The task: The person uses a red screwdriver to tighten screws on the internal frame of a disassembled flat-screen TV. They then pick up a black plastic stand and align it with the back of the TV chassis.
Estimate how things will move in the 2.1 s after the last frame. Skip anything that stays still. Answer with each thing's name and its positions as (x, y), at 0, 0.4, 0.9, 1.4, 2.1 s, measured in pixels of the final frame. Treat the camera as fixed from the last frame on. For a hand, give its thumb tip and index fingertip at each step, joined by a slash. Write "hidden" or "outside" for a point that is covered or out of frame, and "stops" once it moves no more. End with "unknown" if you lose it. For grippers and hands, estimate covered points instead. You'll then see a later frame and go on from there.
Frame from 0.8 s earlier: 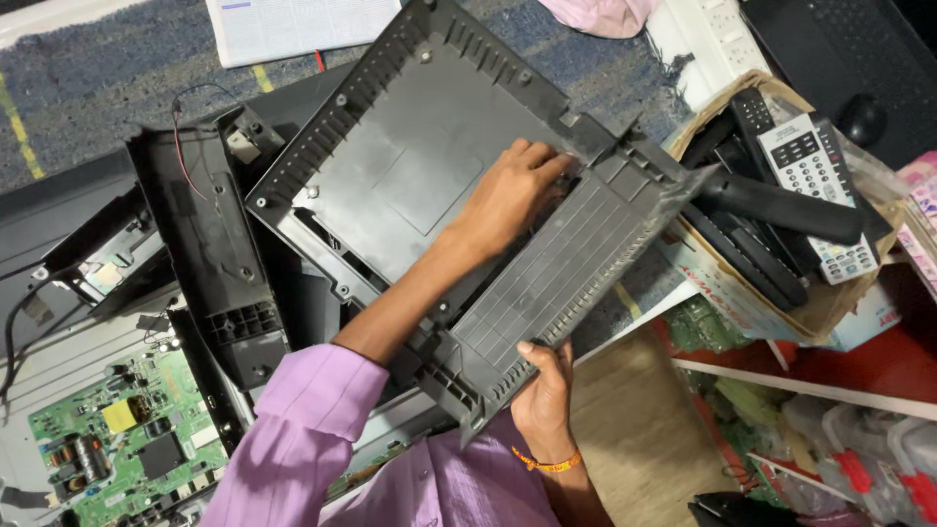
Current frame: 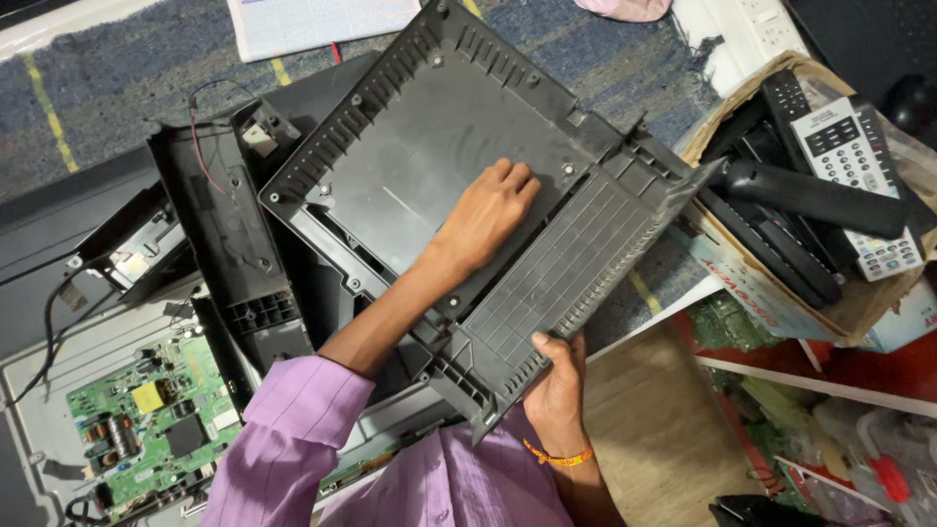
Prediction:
black plastic TV back cover: (480, 205) (486, 201) (548, 162) (611, 76) (552, 115)
left hand: (517, 208)/(527, 195) (486, 226)/(499, 205) (436, 199)/(438, 190) (444, 307)/(453, 298) (484, 281)/(483, 268)
right hand: (540, 339)/(549, 299) (545, 337)/(557, 296) (585, 296)/(603, 254) (633, 177)/(642, 149) (559, 224)/(549, 210)

